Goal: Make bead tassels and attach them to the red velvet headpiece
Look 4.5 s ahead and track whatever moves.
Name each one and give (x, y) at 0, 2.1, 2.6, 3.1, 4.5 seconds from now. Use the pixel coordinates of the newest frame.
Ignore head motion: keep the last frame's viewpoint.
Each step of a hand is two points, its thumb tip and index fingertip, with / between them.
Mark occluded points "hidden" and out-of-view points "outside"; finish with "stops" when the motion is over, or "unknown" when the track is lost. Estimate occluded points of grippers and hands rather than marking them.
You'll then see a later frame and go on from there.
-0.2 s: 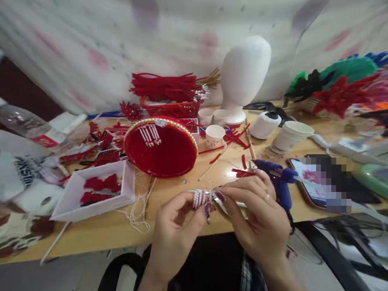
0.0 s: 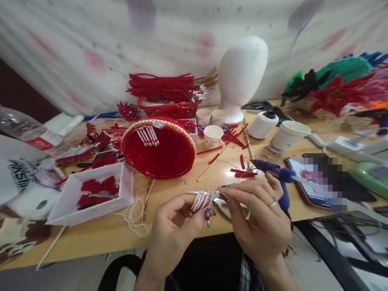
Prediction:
white pearl bead tassel on thread: (201, 201) (235, 97) (317, 13) (150, 194) (97, 216)
right hand: (231, 191)/(222, 196) (231, 101)/(226, 112) (353, 28)/(278, 60) (260, 147)/(241, 176) (202, 175)/(194, 169)

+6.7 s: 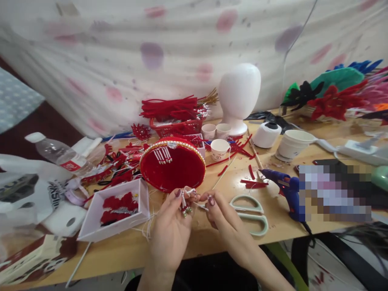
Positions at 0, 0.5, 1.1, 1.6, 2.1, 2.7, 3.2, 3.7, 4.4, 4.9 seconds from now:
white pearl bead tassel on thread: (186, 203) (183, 201) (213, 217) (209, 228) (213, 214) (213, 214) (210, 219) (207, 214) (219, 207) (214, 209)
left hand: (183, 194)/(184, 190) (181, 202)/(180, 199) (211, 216)/(216, 216) (202, 203)/(209, 214) (214, 213)/(220, 216) (209, 218)/(219, 215) (201, 221)/(209, 229) (194, 205)/(201, 217) (212, 208)/(221, 210) (210, 213)/(213, 211)
right hand: (205, 200)/(198, 208) (223, 194)/(222, 207) (215, 207)/(209, 212) (211, 206)/(216, 222) (214, 203)/(217, 216) (212, 207)/(204, 205) (211, 213)/(203, 217) (207, 223)/(208, 234) (219, 205)/(216, 218) (213, 207)/(216, 226)

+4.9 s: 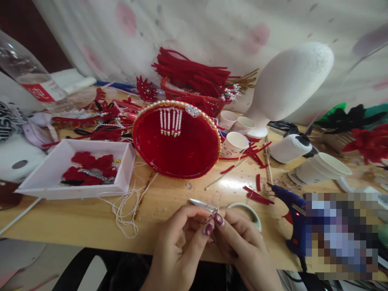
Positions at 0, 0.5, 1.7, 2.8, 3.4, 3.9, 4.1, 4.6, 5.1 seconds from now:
white pearl bead tassel on thread: (214, 215) (207, 227) (202, 226) (217, 227) (204, 226) (204, 224) (202, 228) (203, 235) (206, 224)
left hand: (210, 220)/(211, 216) (193, 220)/(198, 226) (193, 222)/(203, 227) (208, 235)/(213, 233) (193, 216)/(201, 226) (174, 216)/(181, 235) (165, 221)/(176, 235) (179, 241)/(186, 256) (180, 248)/(187, 253)
right hand: (215, 213)/(207, 234) (211, 223)/(206, 240) (211, 226)/(203, 230) (219, 222)/(220, 236) (212, 221)/(206, 227) (220, 220)/(212, 222) (218, 224)/(212, 230) (199, 238)/(203, 239) (207, 233)/(207, 252)

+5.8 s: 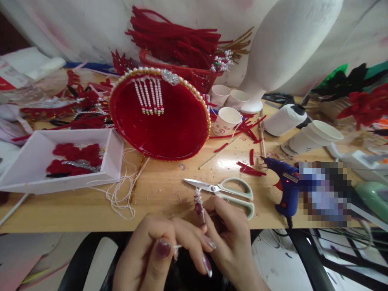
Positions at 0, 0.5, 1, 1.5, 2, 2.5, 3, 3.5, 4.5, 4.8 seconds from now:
white pearl bead tassel on thread: (198, 198) (198, 199) (192, 192) (193, 191) (193, 195) (190, 203) (187, 210) (186, 208) (188, 203) (179, 203)
right hand: (203, 208)/(206, 229) (201, 209)/(203, 229) (192, 203)/(185, 206) (193, 206)/(185, 205) (192, 204)/(193, 213) (187, 214)/(192, 225) (186, 223)/(182, 234) (181, 211)/(187, 235) (183, 208)/(188, 229) (182, 219)/(178, 226)

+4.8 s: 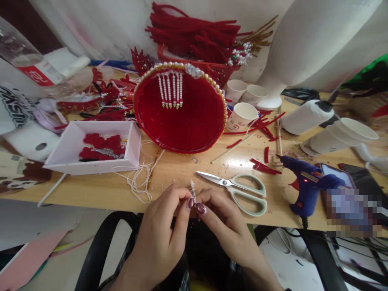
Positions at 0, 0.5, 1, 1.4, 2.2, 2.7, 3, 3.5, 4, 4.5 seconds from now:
white pearl bead tassel on thread: (193, 192) (194, 193) (198, 194) (201, 196) (207, 189) (200, 197) (197, 199) (187, 227) (198, 236) (211, 202)
left hand: (186, 202)/(193, 205) (187, 196)/(192, 206) (192, 202)/(200, 208) (196, 217)/(210, 218) (195, 207)/(199, 213) (191, 209)/(191, 221) (181, 197)/(187, 205) (186, 199)/(187, 210) (207, 188)/(206, 193) (209, 177)/(209, 171)
right hand: (197, 206)/(192, 212) (196, 205)/(194, 223) (201, 206)/(207, 225) (211, 210)/(214, 214) (210, 197)/(206, 207) (207, 208)/(197, 217) (206, 213)/(199, 223) (206, 227)/(203, 238) (203, 213)/(207, 228) (218, 187)/(215, 195)

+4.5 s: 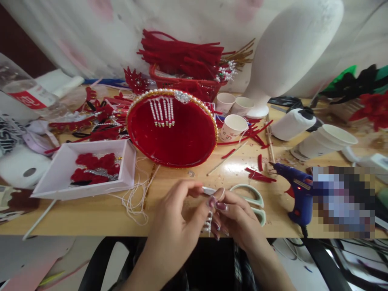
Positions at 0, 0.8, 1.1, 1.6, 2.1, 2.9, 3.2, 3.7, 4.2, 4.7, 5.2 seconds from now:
white pearl bead tassel on thread: (209, 221) (210, 225) (212, 221) (211, 224) (210, 218) (203, 230) (202, 245) (204, 232) (206, 222) (206, 223) (203, 224)
left hand: (205, 194)/(205, 188) (207, 208)/(208, 220) (212, 222)/(208, 213) (206, 218)/(210, 213) (205, 213)/(205, 217) (203, 218)/(201, 223) (212, 225)/(208, 228) (208, 215)/(204, 218) (204, 217)/(202, 224) (204, 218)/(201, 223) (202, 223)/(199, 225)
right hand: (215, 204)/(213, 212) (209, 209)/(210, 221) (214, 213)/(212, 229) (212, 215)/(210, 223) (214, 215)/(210, 222) (210, 224)/(204, 225) (216, 221)/(210, 220) (211, 229)/(214, 230) (212, 231)/(207, 235) (212, 231)/(207, 234) (212, 231)/(204, 232)

